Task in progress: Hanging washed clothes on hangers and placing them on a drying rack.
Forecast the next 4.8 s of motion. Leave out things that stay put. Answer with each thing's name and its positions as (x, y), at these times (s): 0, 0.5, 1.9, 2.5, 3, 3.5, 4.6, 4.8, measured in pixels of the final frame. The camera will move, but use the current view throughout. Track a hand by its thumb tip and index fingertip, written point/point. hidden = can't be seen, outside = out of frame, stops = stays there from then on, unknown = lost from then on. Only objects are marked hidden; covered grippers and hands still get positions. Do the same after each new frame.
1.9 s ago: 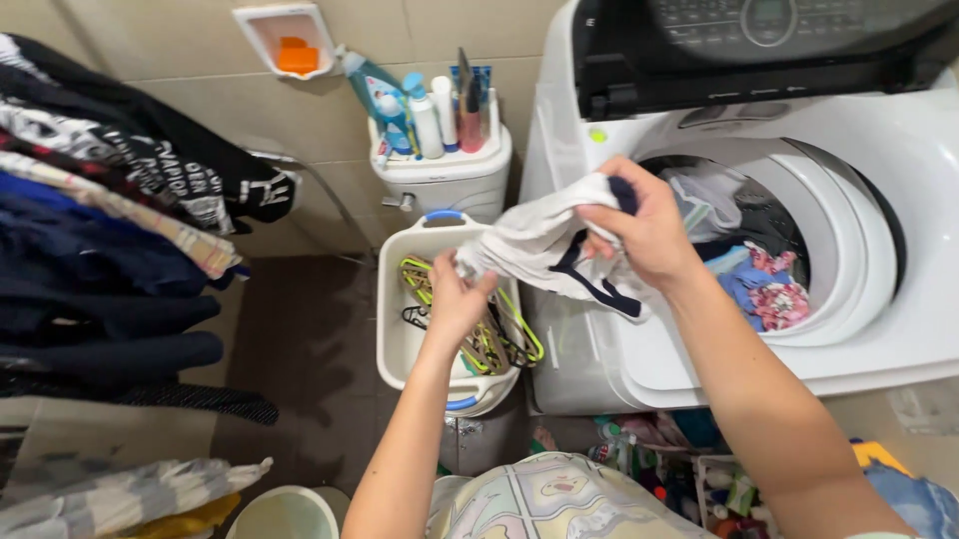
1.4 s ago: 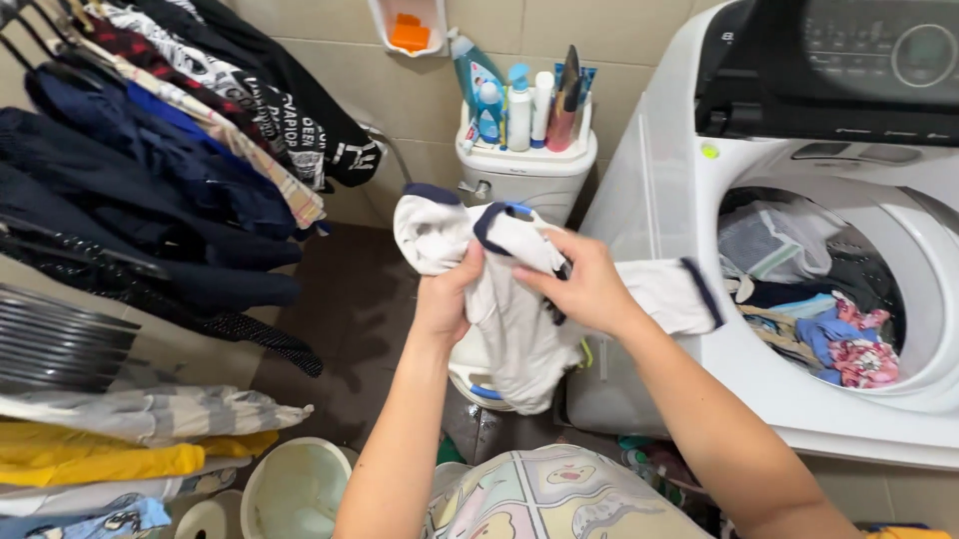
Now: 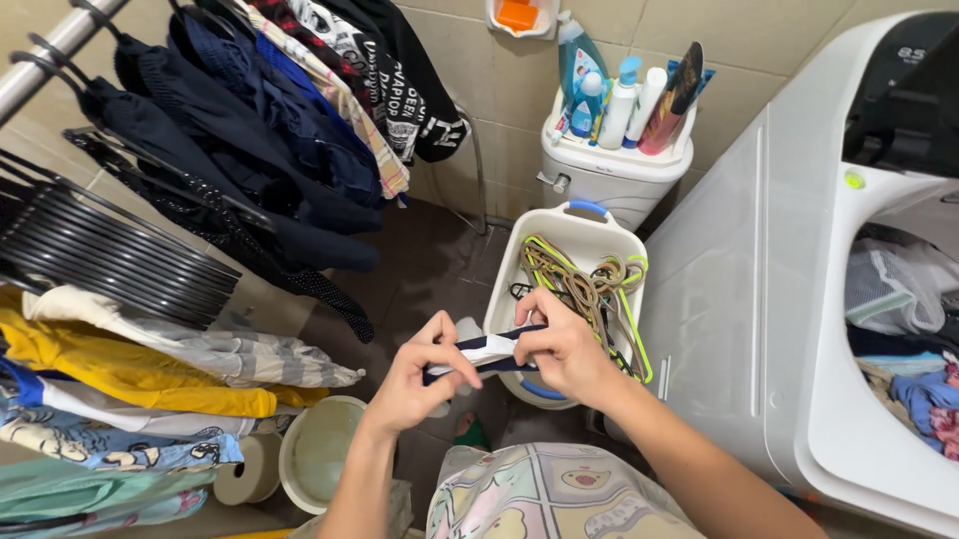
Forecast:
white shirt with navy trim: (482, 356) (407, 302) (331, 392) (362, 286) (432, 270) (519, 313) (569, 298) (591, 288)
black plastic hanger: hidden hidden (134, 184) (442, 250) (490, 268) (543, 212) (550, 203) (558, 209)
left hand: (457, 385)/(462, 377) (361, 334)/(360, 274) (308, 390)/(310, 373) (329, 294)/(345, 250) (433, 253)/(457, 230) (498, 216)/(505, 193) (481, 205)/(481, 183) (486, 209)/(482, 188)
right hand: (539, 352)/(521, 356) (491, 291)/(455, 256) (183, 250)/(180, 227) (536, 318)/(534, 293) (556, 307)/(548, 287) (541, 354)/(537, 329) (694, 265)/(701, 251) (711, 277)/(707, 267)

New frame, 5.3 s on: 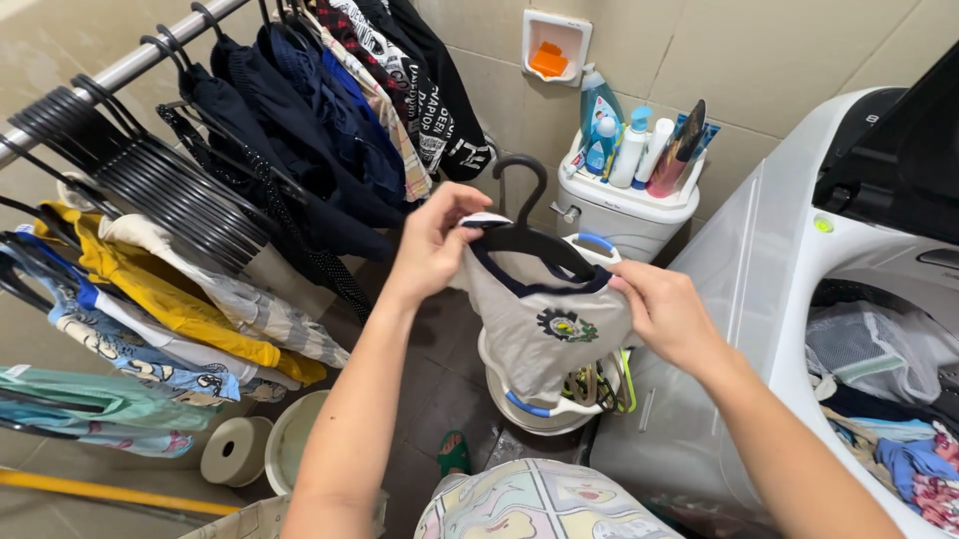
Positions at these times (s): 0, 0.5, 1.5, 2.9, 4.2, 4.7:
white shirt with navy trim: (542, 317) (476, 331) (165, 464) (101, 382) stops
black plastic hanger: (524, 244) (458, 285) (87, 405) (21, 257) stops
grey shorts: hidden hidden hidden hidden (782, 335) (808, 335)
mint green clothes on hangers: (97, 407) (97, 407) (52, 382) (74, 436) stops
left hand: (476, 233)/(486, 214) (406, 268)/(413, 259) (72, 391)/(21, 366) (461, 282)/(468, 259) (777, 338)/(778, 340) (801, 344)/(833, 311)
right hand: (609, 288)/(599, 272) (550, 349)/(565, 332) (174, 457)/(187, 418) (483, 264)/(474, 241) (735, 451)/(705, 419) (875, 394)/(887, 373)

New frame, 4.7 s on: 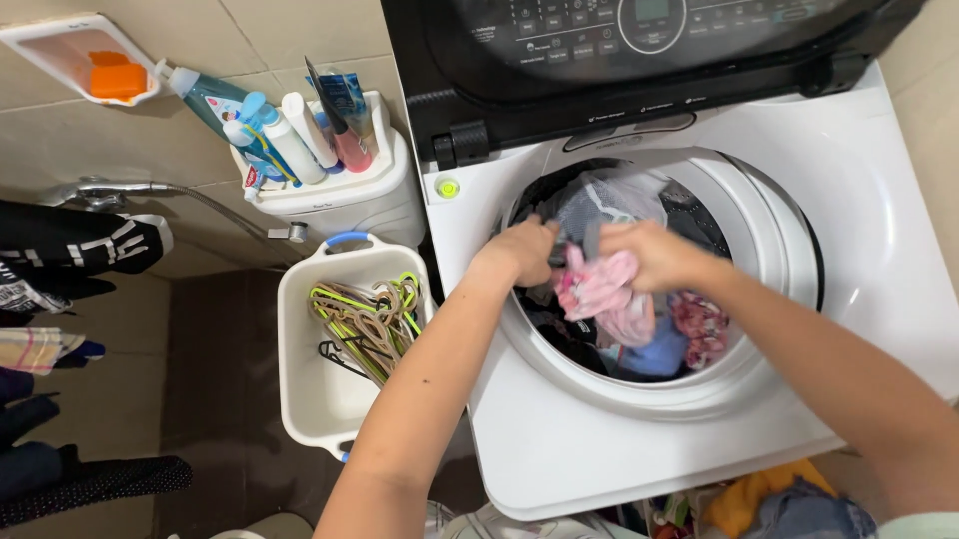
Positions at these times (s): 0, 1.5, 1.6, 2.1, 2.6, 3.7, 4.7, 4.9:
grey shorts: (551, 255) (250, 385) (194, 445) (255, 429) (16, 300) (14, 532) (28, 520) (84, 487)
light pink garment: (604, 292) (603, 381) stops
left hand: (547, 270)/(563, 215) (145, 448)/(120, 462) (121, 457)/(90, 471) (170, 460)/(153, 426) (32, 456)/(35, 418) outside outside (17, 479)/(49, 412)
right hand: (625, 281)/(625, 257) (351, 374)/(328, 316) (273, 437)/(212, 397) (270, 383)/(236, 359) (276, 345)/(236, 334) outside outside outside

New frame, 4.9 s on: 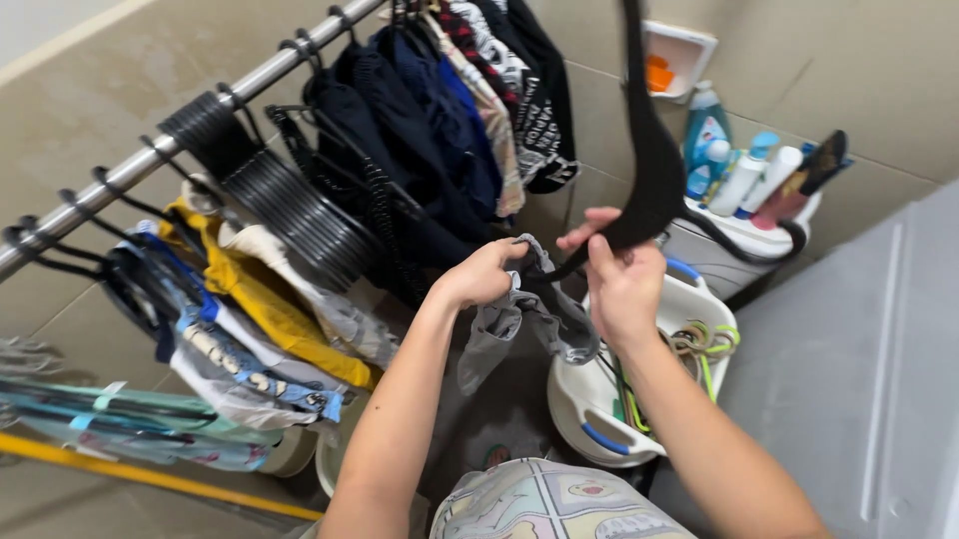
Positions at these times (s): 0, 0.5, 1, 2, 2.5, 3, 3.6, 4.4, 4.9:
grey shorts: (524, 314) (593, 320) (642, 335) (748, 367) (708, 399) (731, 419) (710, 410) (675, 366) (683, 344)
black plastic hanger: (653, 172) (678, 313) (728, 341) (793, 350) (752, 365) (732, 378) (716, 416) (721, 330) (689, 288)
left hand: (506, 282)/(539, 256) (575, 306)/(615, 268) (596, 295)/(629, 267) (730, 346)/(759, 332) (715, 340)/(735, 332) (702, 340)/(729, 339) (710, 394)/(726, 397) (643, 321)/(694, 290) (633, 276)/(654, 260)
right hand: (586, 241)/(584, 225) (662, 328)/(666, 314) (762, 361)/(749, 351) (753, 356)/(752, 341) (716, 368)/(716, 354) (713, 396)/(713, 383) (705, 405)/(697, 388) (717, 327)/(720, 328) (742, 370)/(777, 306)

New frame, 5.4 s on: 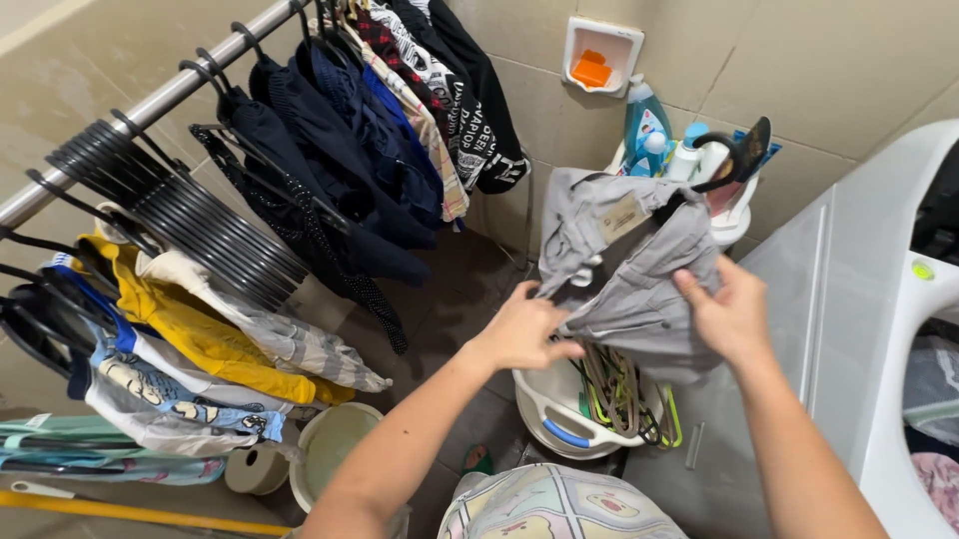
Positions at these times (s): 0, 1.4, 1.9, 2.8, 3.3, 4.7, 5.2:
grey shorts: (629, 269) (517, 290) (509, 271) (618, 167) (577, 119) (535, 78) (535, 78)
black plastic hanger: (671, 207) (514, 235) (498, 211) (617, 88) (561, 33) outside outside
bunch of navy clothes on hangers: (337, 150) (384, 133) (420, 89) (388, 198) stops
bunch of black printed and patterned clothes on hangers: (457, 105) (457, 105) (457, 105) (486, 35) (475, 47) (472, 90) (584, 175)
left hand: (577, 343)/(575, 311) (397, 86)/(337, 47) (423, 56)/(382, 14) (536, 17)/(537, 6) (502, 50)/(506, 44) (493, 82)/(499, 56) (631, 212)/(647, 190)
right hand: (675, 274)/(687, 253) (556, 288)/(556, 276) (537, 259)/(540, 255) (638, 168)/(652, 167) (604, 101)/(622, 101) outside (642, 228)/(661, 204)

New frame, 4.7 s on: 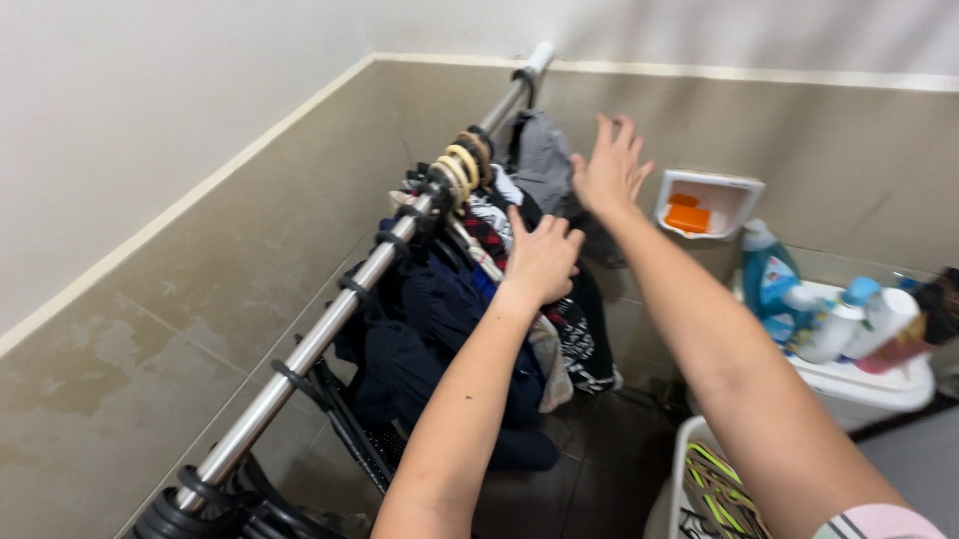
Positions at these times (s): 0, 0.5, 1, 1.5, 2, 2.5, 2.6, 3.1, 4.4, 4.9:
bunch of black printed and patterned clothes on hangers: (547, 292) (483, 343) stops
left hand: (566, 275)/(568, 246) (844, 474)/(856, 437) outside outside outside outside outside outside outside outside
right hand: (569, 171)/(594, 129) (835, 466)/(854, 430) outside outside outside outside outside outside outside outside

